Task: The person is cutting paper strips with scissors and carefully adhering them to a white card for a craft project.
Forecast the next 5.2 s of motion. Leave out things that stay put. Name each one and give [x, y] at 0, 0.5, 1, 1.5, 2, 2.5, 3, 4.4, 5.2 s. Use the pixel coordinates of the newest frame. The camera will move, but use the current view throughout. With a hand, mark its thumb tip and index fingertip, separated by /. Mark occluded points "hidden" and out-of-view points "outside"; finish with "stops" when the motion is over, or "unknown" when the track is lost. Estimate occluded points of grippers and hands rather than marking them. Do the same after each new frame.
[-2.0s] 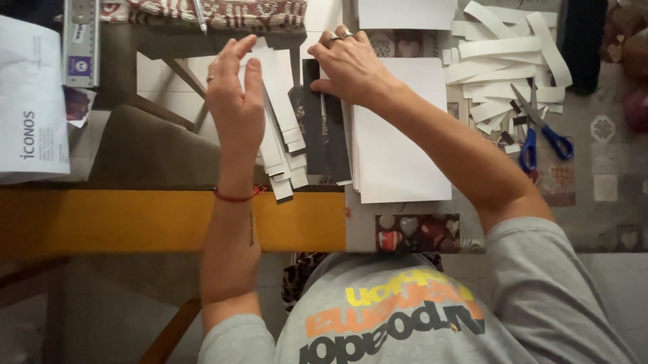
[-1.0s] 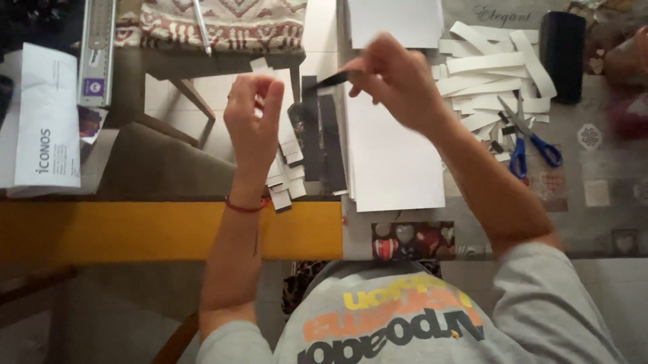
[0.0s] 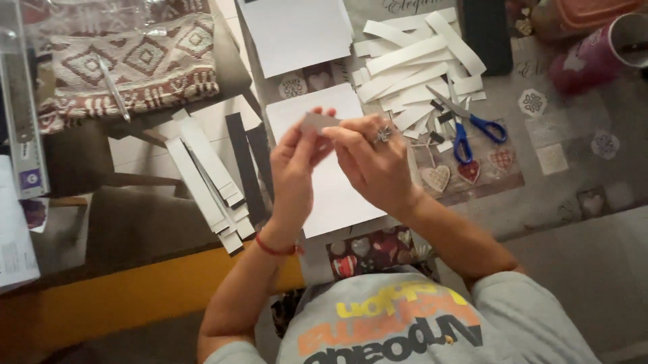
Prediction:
black adhesive strip: [322, 123] [345, 130] [344, 128] [346, 128] [347, 127] [347, 129] [347, 129] [345, 128] [349, 133]
left hand: [311, 129]/[319, 108] [346, 160]/[344, 118] [352, 165]/[345, 116] [358, 169]/[346, 118] [359, 172]/[348, 118] [359, 174]/[349, 121] [358, 174]/[348, 121] [355, 181]/[344, 118] [359, 183]/[342, 120]
right hand: [336, 139]/[327, 131] [343, 138]/[344, 126] [344, 135]/[342, 129] [344, 136]/[342, 131] [343, 137]/[343, 132] [346, 136]/[344, 129] [345, 137]/[344, 128] [348, 138]/[344, 134] [349, 144]/[346, 139]

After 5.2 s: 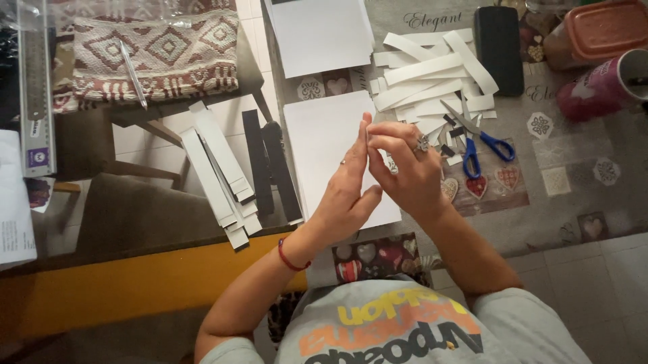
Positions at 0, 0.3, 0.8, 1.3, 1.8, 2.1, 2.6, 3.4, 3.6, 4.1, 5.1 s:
black adhesive strip: [369, 136] [378, 140] [373, 154] [365, 133] [330, 121] [332, 115] [336, 113] [340, 135] [340, 134] [343, 133] [348, 130]
white backing paper strip: hidden hidden hidden [415, 109] [459, 87] [422, 68] stops
left hand: [374, 187]/[366, 123] [372, 185]/[377, 129] [370, 164]/[374, 135] [337, 146]/[345, 143] [308, 130]/[309, 134] [299, 127]/[301, 124] [289, 123]/[298, 105] [296, 132]/[293, 141] [296, 132]/[291, 138] [301, 132]/[292, 141] [307, 133]/[298, 142]
right hand: [369, 147]/[368, 141] [383, 146]/[382, 147] [375, 154]/[377, 157] [439, 105]/[437, 108] [511, 78]/[508, 79] [455, 78]/[462, 62] [385, 119]/[387, 115] [378, 124]/[385, 135] [381, 122]/[391, 137] [381, 121]/[391, 133] [388, 118]/[398, 132]

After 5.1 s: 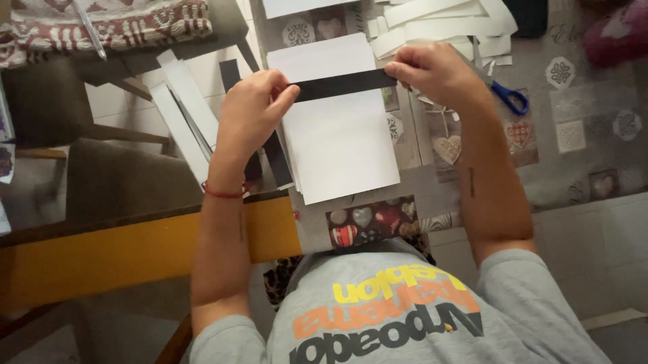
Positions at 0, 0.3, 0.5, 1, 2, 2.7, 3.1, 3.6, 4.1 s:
black adhesive strip: [342, 84] [377, 77] [409, 73] [461, 100] [434, 125] [452, 127] [445, 126] [445, 123] [444, 120]
blue-handled scissors: [493, 85] [493, 85] [493, 85] [517, 100] [647, 105] [646, 105] outside [641, 102] outside
left hand: [295, 88]/[285, 100] [343, 85]/[318, 95] [373, 83]/[353, 86] [444, 75]/[430, 56] [466, 102]/[474, 73] [491, 113]/[519, 72] [483, 116]/[516, 62] [486, 113]/[531, 49] [482, 111]/[525, 62]
right hand: [388, 68]/[399, 86] [437, 74]/[427, 77] [490, 83]/[496, 54] [496, 128]/[514, 96] [591, 127]/[520, 132] [573, 136]/[517, 133] [587, 146]/[517, 140] [578, 141]/[509, 141] [587, 140]/[506, 141]

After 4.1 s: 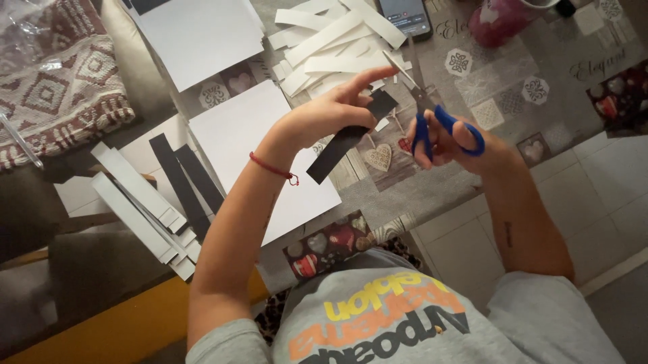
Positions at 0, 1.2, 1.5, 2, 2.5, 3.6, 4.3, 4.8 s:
black adhesive strip: [347, 139] [340, 129] [347, 140] [377, 106] [370, 86] [376, 89] [378, 90] [353, 80]
blue-handled scissors: [425, 104] [430, 132] [435, 90] [445, 83] [393, 128] [391, 126] [393, 126] [401, 106]
left hand: [373, 123]/[399, 71] [376, 126]/[376, 112] [380, 134]/[374, 129] [375, 110]/[364, 120] [364, 87]/[354, 101] [370, 90]/[358, 104] [372, 92]/[356, 107] [358, 76]/[350, 91]
right hand: [460, 128]/[410, 142] [404, 153]/[412, 126] [396, 118]/[413, 91] [408, 104]/[422, 80] [376, 162]/[381, 143] [375, 158]/[380, 143] [375, 159]/[383, 149] [384, 129]/[398, 125]

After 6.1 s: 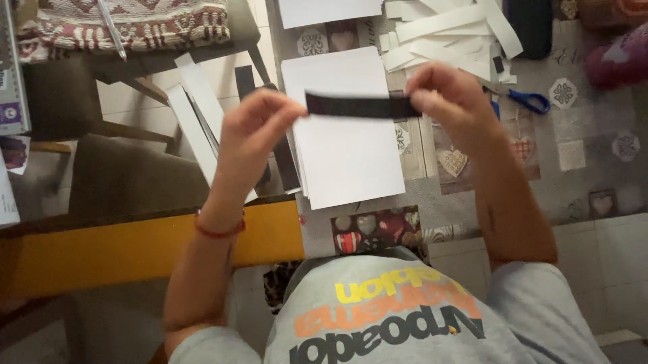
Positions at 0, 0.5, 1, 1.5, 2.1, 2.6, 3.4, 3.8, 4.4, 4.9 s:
black adhesive strip: [362, 106] [458, 206] [474, 213] [374, 114] [338, 87] stops
left hand: [295, 116]/[301, 115] [364, 209]/[370, 159] [354, 190]/[363, 148] [301, 108]/[327, 105] [296, 81]/[291, 90] [284, 76]/[287, 92] [285, 74]/[283, 90] stops
right hand: [416, 105]/[414, 105] [550, 164]/[551, 184] [568, 194]/[566, 202] [441, 97]/[441, 96] [380, 69]/[381, 77] [373, 70]/[378, 77] stops

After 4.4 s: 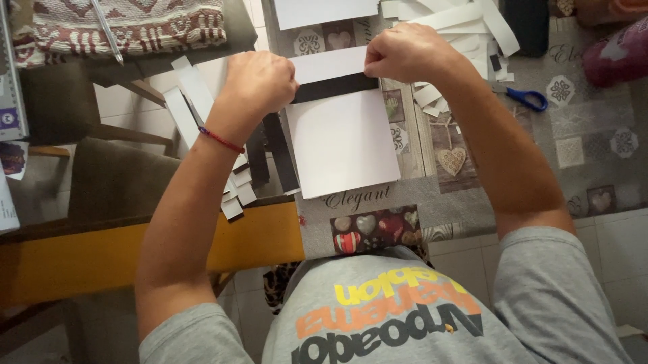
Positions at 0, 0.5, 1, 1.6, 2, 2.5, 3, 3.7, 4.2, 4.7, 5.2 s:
black adhesive strip: [333, 87] [333, 87] [333, 87] [332, 88] [332, 88] [333, 90] [328, 93] [331, 92] [331, 99] stops
left hand: [282, 77]/[279, 95] [284, 76]/[280, 92] [282, 78]/[280, 95] [285, 77]/[278, 95] [285, 78]/[278, 96] [297, 85]/[279, 91] [275, 89]/[263, 84] [302, 126]/[300, 89] [293, 120]/[278, 84] [267, 108]/[256, 80] [260, 104]/[251, 79]
right hand: [372, 69]/[378, 78] [370, 69]/[378, 77] [371, 69]/[378, 77] [374, 69]/[379, 77] [370, 70]/[378, 77] [370, 72]/[376, 79] [350, 86]/[367, 49] [337, 136]/[365, 80] [349, 205]/[340, 156] [360, 197]/[346, 181] [369, 182]/[358, 174]

